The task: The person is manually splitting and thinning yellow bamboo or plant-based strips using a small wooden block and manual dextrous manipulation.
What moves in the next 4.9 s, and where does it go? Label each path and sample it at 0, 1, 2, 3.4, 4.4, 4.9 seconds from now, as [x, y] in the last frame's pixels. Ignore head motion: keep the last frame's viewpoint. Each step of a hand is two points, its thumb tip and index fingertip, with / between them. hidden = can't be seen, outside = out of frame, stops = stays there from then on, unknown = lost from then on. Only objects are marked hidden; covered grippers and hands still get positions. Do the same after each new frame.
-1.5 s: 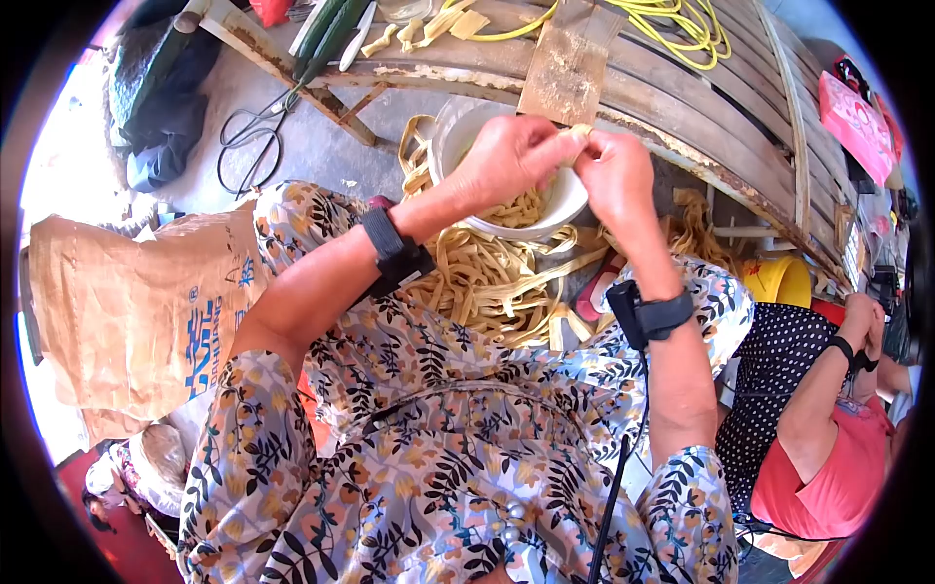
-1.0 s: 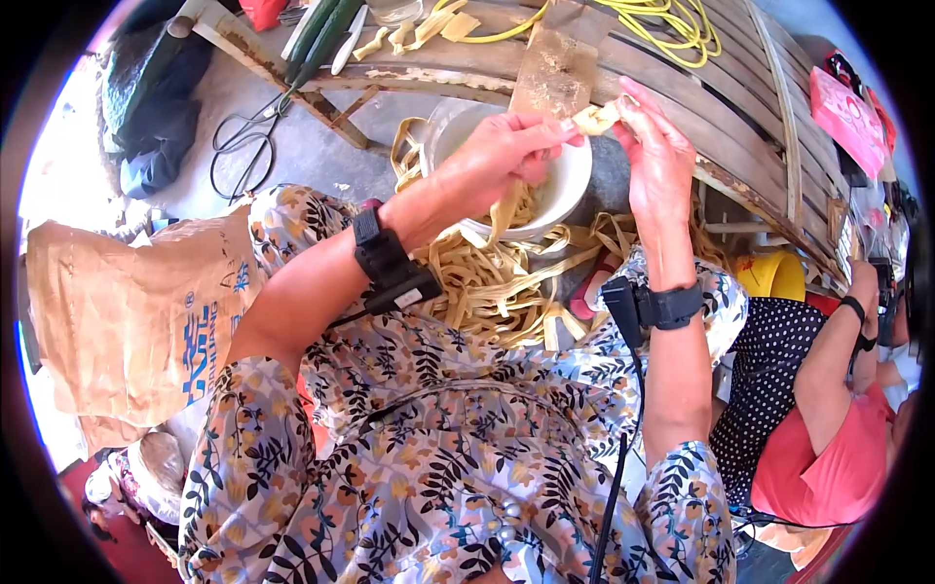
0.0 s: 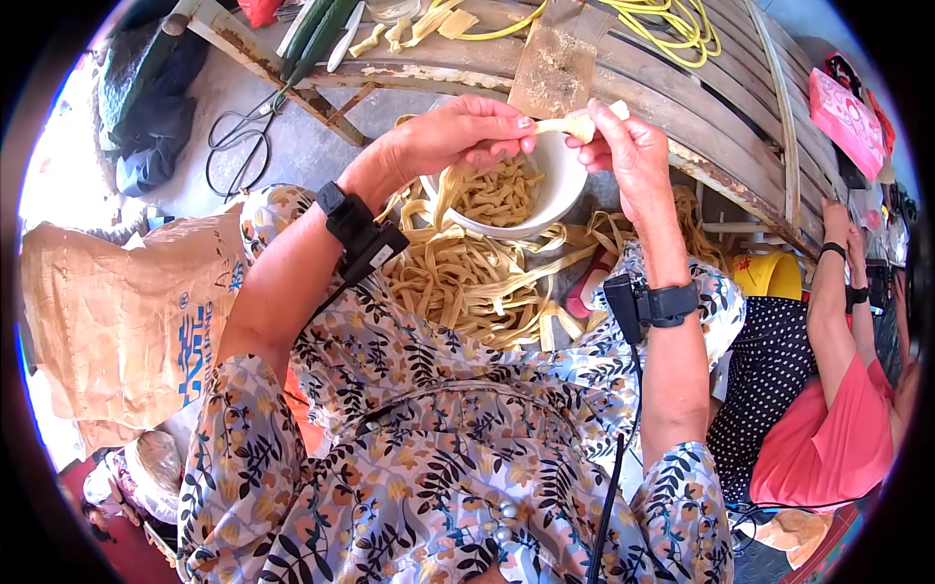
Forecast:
long yellow strip: [546, 127] [562, 27] [566, 27] [554, 166] [554, 123] [561, 121]
left hand: [529, 126]/[530, 153] [539, 25]/[534, 33] [549, 23]/[543, 29] [532, 151]/[532, 141] [552, 122]/[543, 119] [547, 121]/[556, 141]
right hand: [592, 107]/[575, 122] [608, 30]/[601, 34] [601, 32]/[597, 38] [550, 156]/[549, 166] [546, 140]/[550, 134] [617, 103]/[610, 94]

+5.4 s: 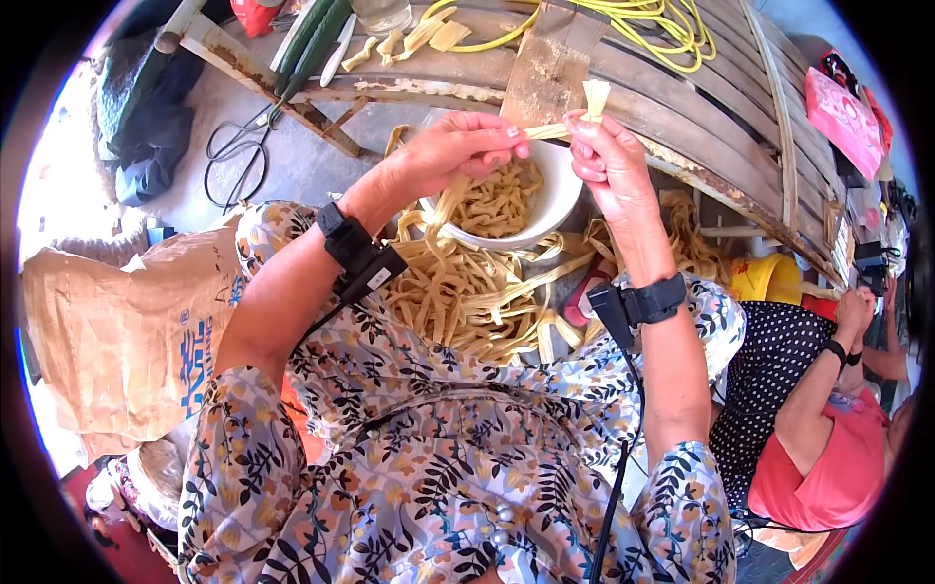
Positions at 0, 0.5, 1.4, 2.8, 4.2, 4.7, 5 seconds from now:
long yellow strip: [538, 133] [539, 39] [505, 75] [546, 134] [541, 80] [556, 34] [527, 41]
left hand: [516, 128]/[525, 154] [522, 39]/[520, 52] [495, 85]/[499, 79] [546, 138]/[531, 145] [526, 85]/[530, 103] [544, 33]/[543, 45] [517, 47]/[518, 55]
right hand: [578, 125]/[569, 118] [595, 41]/[591, 50] [544, 127]/[559, 123] [540, 150]/[541, 150] [595, 60]/[585, 68] [601, 38]/[593, 45] [583, 69]/[577, 80]

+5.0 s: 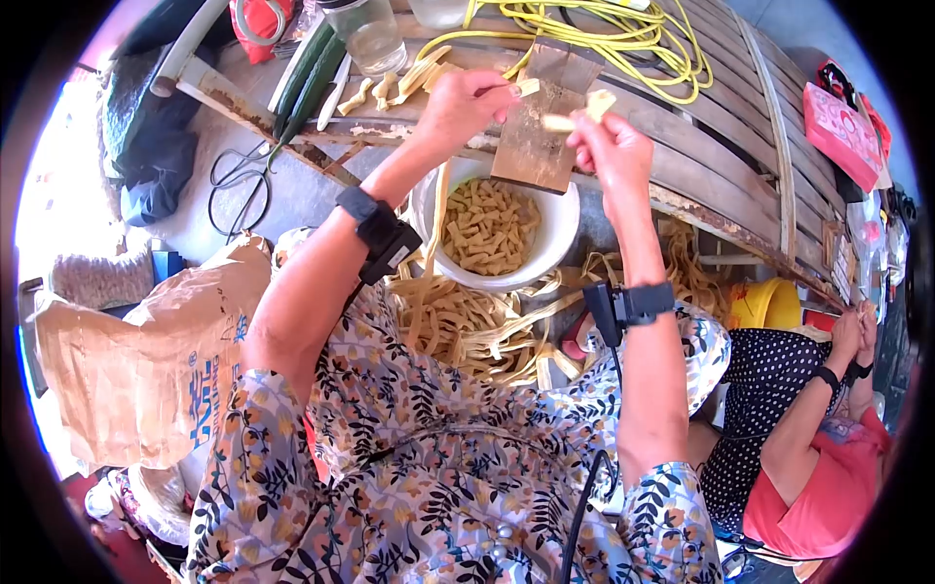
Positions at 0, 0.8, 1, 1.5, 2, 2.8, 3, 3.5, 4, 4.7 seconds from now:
long yellow strip: [523, 89] [549, 212] [536, 231] [520, 227] [535, 236] [538, 192] [534, 195] [475, 267] [539, 180] [541, 77]
left hand: [513, 96]/[515, 103] [521, 213]/[529, 202] [510, 241]/[514, 234] [545, 195]/[554, 216] [548, 234]/[558, 257] [541, 198]/[526, 179] [528, 176]/[532, 180] [532, 206]/[541, 228] [521, 199]/[522, 213] [519, 79]/[519, 93]
right hand: [578, 117]/[572, 127] [558, 197]/[555, 211] [584, 208]/[582, 211] [557, 232]/[531, 217] [529, 248]/[519, 221] [537, 202]/[537, 194] [557, 189]/[554, 183] [546, 196]/[543, 188] [604, 137]/[590, 148] [610, 84]/[594, 94]

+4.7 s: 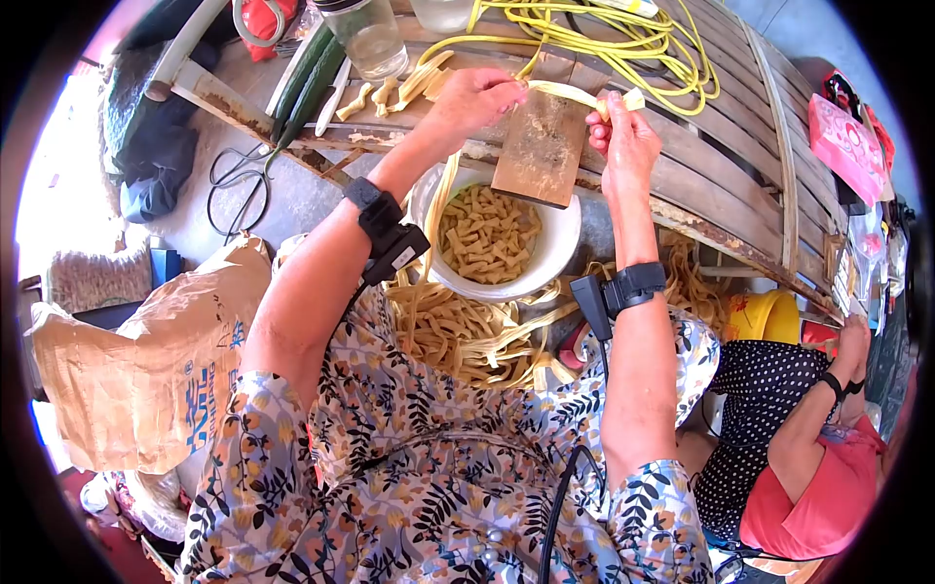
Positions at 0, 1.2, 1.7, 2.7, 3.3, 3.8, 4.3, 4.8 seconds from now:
long yellow strip: [544, 88] [523, 223] [535, 233] [551, 201] [548, 206] [540, 203] [540, 186] [543, 90]
left hand: [521, 90]/[521, 104] [504, 231]/[497, 232] [526, 231]/[560, 256] [544, 189]/[553, 209] [535, 207]/[539, 230] [526, 204]/[530, 228] [524, 191]/[527, 210] [523, 92]/[526, 106]
right hand: [615, 96]/[598, 106] [562, 227]/[559, 228] [522, 235]/[519, 209] [612, 179]/[608, 167] [585, 180]/[569, 179] [558, 200]/[557, 192] [576, 174]/[574, 171] [601, 95]/[601, 98]

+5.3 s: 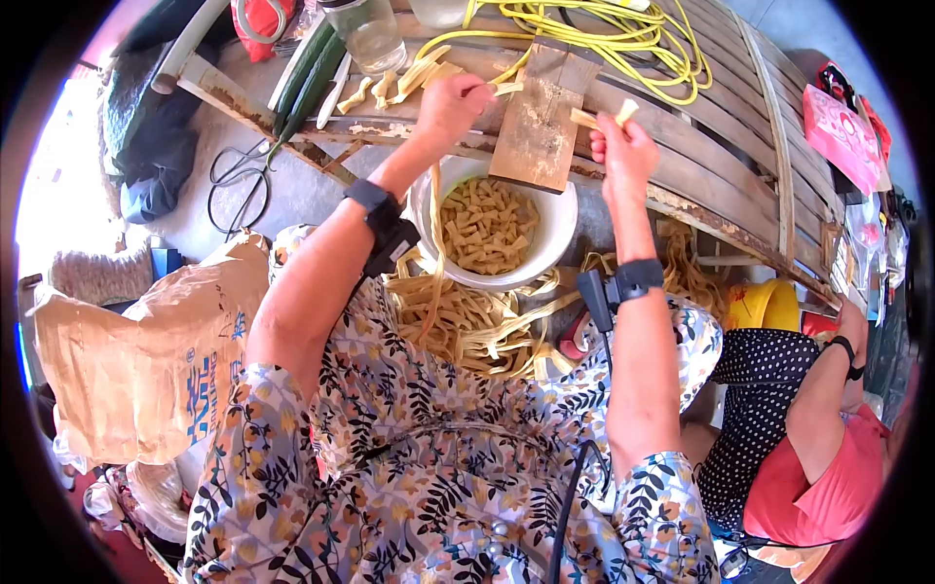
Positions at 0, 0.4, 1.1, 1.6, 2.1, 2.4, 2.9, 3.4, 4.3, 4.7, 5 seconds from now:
long yellow strip: [505, 89] [508, 133] [545, 198] [529, 212] [550, 206] [540, 196] [533, 193] [543, 192] [538, 159] [539, 78] [528, 87]
knotted yellow strip piece: [605, 120] [508, 225] hidden hidden hidden hidden hidden hidden hidden hidden hidden
left hand: [493, 93]/[497, 102] [501, 154]/[509, 144] [522, 197]/[529, 190] [513, 189]/[509, 217] [544, 203]/[557, 214] [528, 184]/[536, 188] [527, 187]/[530, 178] [525, 194]/[526, 219] [509, 158]/[515, 177] [519, 74]/[517, 81] [510, 84]/[507, 91]
right hand: [598, 112]/[598, 117] [553, 202]/[562, 186] [566, 169]/[553, 176] [535, 246]/[501, 245] [531, 207]/[535, 177] [532, 194]/[530, 197] [551, 191]/[547, 179] [560, 186]/[552, 176] [587, 144]/[572, 154] [601, 84]/[589, 89] [580, 89]/[575, 101]

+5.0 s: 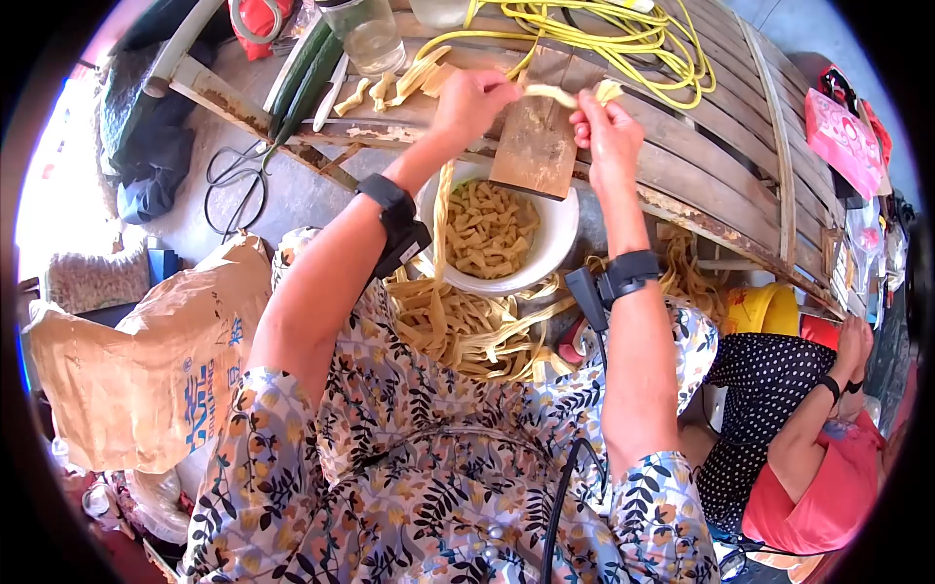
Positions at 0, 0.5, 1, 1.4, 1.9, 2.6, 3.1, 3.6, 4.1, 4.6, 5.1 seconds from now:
long yellow strip: [529, 91] [518, 157] [526, 192] [530, 200] [523, 202] [531, 241] [546, 236] [549, 199] [454, 281] [547, 194] [555, 195]
left hand: [510, 88]/[507, 94] [496, 167]/[508, 166] [506, 200]/[517, 202] [512, 208]/[523, 212] [504, 203]/[511, 196] [503, 244]/[516, 239] [538, 220]/[557, 246] [534, 185]/[544, 186] [537, 203]/[532, 191] [538, 190]/[548, 190] [535, 207]/[542, 225]
right hand: [582, 93]/[577, 105] [552, 202]/[564, 186] [561, 194]/[555, 182] [559, 193]/[555, 184] [572, 184]/[562, 172] [530, 271]/[497, 277] [533, 247]/[524, 219] [554, 200]/[555, 178] [527, 206]/[530, 202] [599, 171]/[592, 159] [590, 169]/[588, 165]

